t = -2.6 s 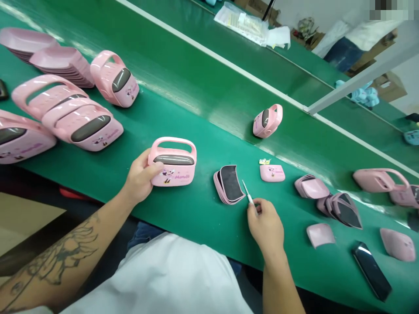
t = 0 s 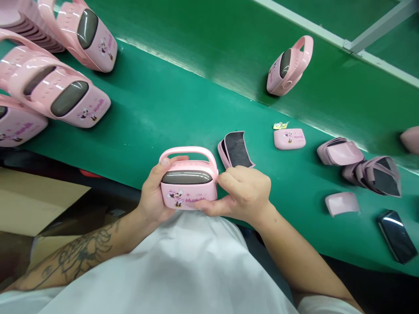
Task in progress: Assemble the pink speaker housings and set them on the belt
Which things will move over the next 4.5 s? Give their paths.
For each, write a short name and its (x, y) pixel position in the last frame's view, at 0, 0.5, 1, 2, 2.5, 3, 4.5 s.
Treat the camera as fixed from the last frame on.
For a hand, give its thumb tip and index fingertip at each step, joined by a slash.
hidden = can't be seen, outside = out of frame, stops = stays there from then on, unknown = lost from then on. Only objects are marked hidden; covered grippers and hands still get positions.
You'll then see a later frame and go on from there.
pink Minnie speaker with handle: (189, 181) (195, 186) (165, 155) (137, 147) (144, 145) hidden (155, 191)
small white screwdriver: hidden hidden hidden (153, 192) (158, 197) (186, 164) hidden
left hand: (170, 156)/(186, 161) (180, 157)/(191, 166) (146, 142)/(156, 137) (139, 149)/(136, 148) (149, 147)/(145, 143) unknown
right hand: (189, 199)/(230, 190) (198, 204)/(232, 195) (217, 170)/(210, 177) (144, 179)/(140, 187) (157, 175)/(151, 180) (187, 173)/(181, 165) (168, 215)/(156, 162)

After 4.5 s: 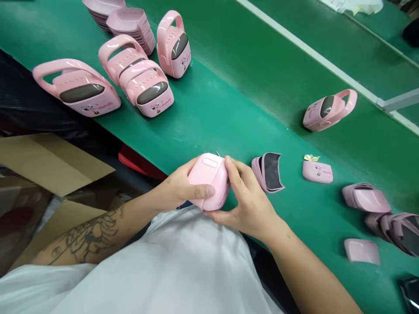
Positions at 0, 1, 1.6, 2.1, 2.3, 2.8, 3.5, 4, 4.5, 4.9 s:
pink Minnie speaker with handle: (209, 181) (205, 169) (255, 135) (213, 156) (243, 144) (224, 164) (208, 182) (202, 196) (204, 203) (204, 201)
left hand: (217, 189)/(222, 165) (212, 177)/(205, 146) (256, 151)/(249, 112) (217, 167)/(215, 133) (243, 157)/(246, 122) (229, 169)/(232, 145) (213, 194)/(219, 158) (210, 217)/(212, 162) (220, 231)/(215, 167) (219, 226)/(216, 170)
right hand: (208, 207)/(225, 157) (206, 192)/(222, 145) (234, 171)/(280, 111) (216, 177)/(232, 135) (231, 170)/(270, 122) (221, 192)/(244, 140) (200, 216)/(225, 155) (193, 226)/(220, 177) (200, 226)/(226, 196) (200, 223)/(221, 195)

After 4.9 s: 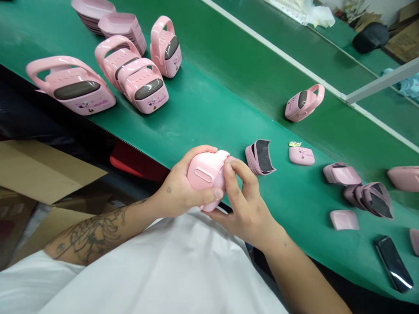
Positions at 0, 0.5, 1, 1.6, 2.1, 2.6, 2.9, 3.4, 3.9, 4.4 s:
pink Minnie speaker with handle: (208, 177) (194, 165) (197, 173) (209, 161) (202, 155) stops
left hand: (224, 195)/(215, 153) (214, 193)/(203, 145) (219, 194)/(209, 155) (213, 200)/(212, 129) (212, 179)/(204, 135) (214, 177)/(207, 137) (213, 179)/(207, 140) (213, 176)/(209, 140) (213, 179)/(210, 140) (207, 176)/(200, 139)
right hand: (205, 203)/(225, 161) (198, 195)/(208, 169) (200, 201)/(205, 178) (220, 182)/(231, 170) (212, 168)/(217, 161) (210, 170)/(213, 134) (209, 172)/(214, 135) (208, 171)/(211, 138) (207, 170)/(210, 140) (204, 169)/(207, 140)

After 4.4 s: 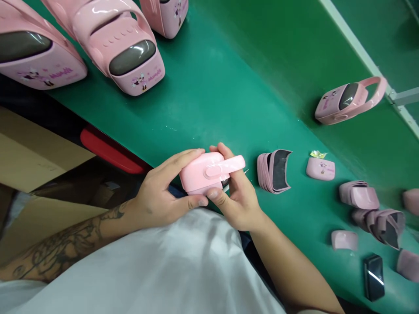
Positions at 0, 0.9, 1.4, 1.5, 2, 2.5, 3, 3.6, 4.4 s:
pink Minnie speaker with handle: (208, 173) (207, 146) (214, 163) (215, 161) (222, 152) (224, 152) (223, 151) (214, 150) (218, 157)
left hand: (208, 200)/(205, 151) (177, 155)/(177, 116) (209, 186)/(221, 141) (212, 184)/(225, 142) (217, 181)/(234, 137) (228, 177)/(233, 142) (228, 175)/(232, 140) (211, 167)/(225, 129) (223, 166)/(228, 136)
right hand: (206, 195)/(214, 148) (209, 175)/(223, 137) (210, 187)/(225, 138) (213, 184)/(223, 140) (223, 172)/(230, 130) (225, 174)/(231, 130) (220, 173)/(229, 132) (215, 178)/(229, 132) (220, 168)/(224, 133)

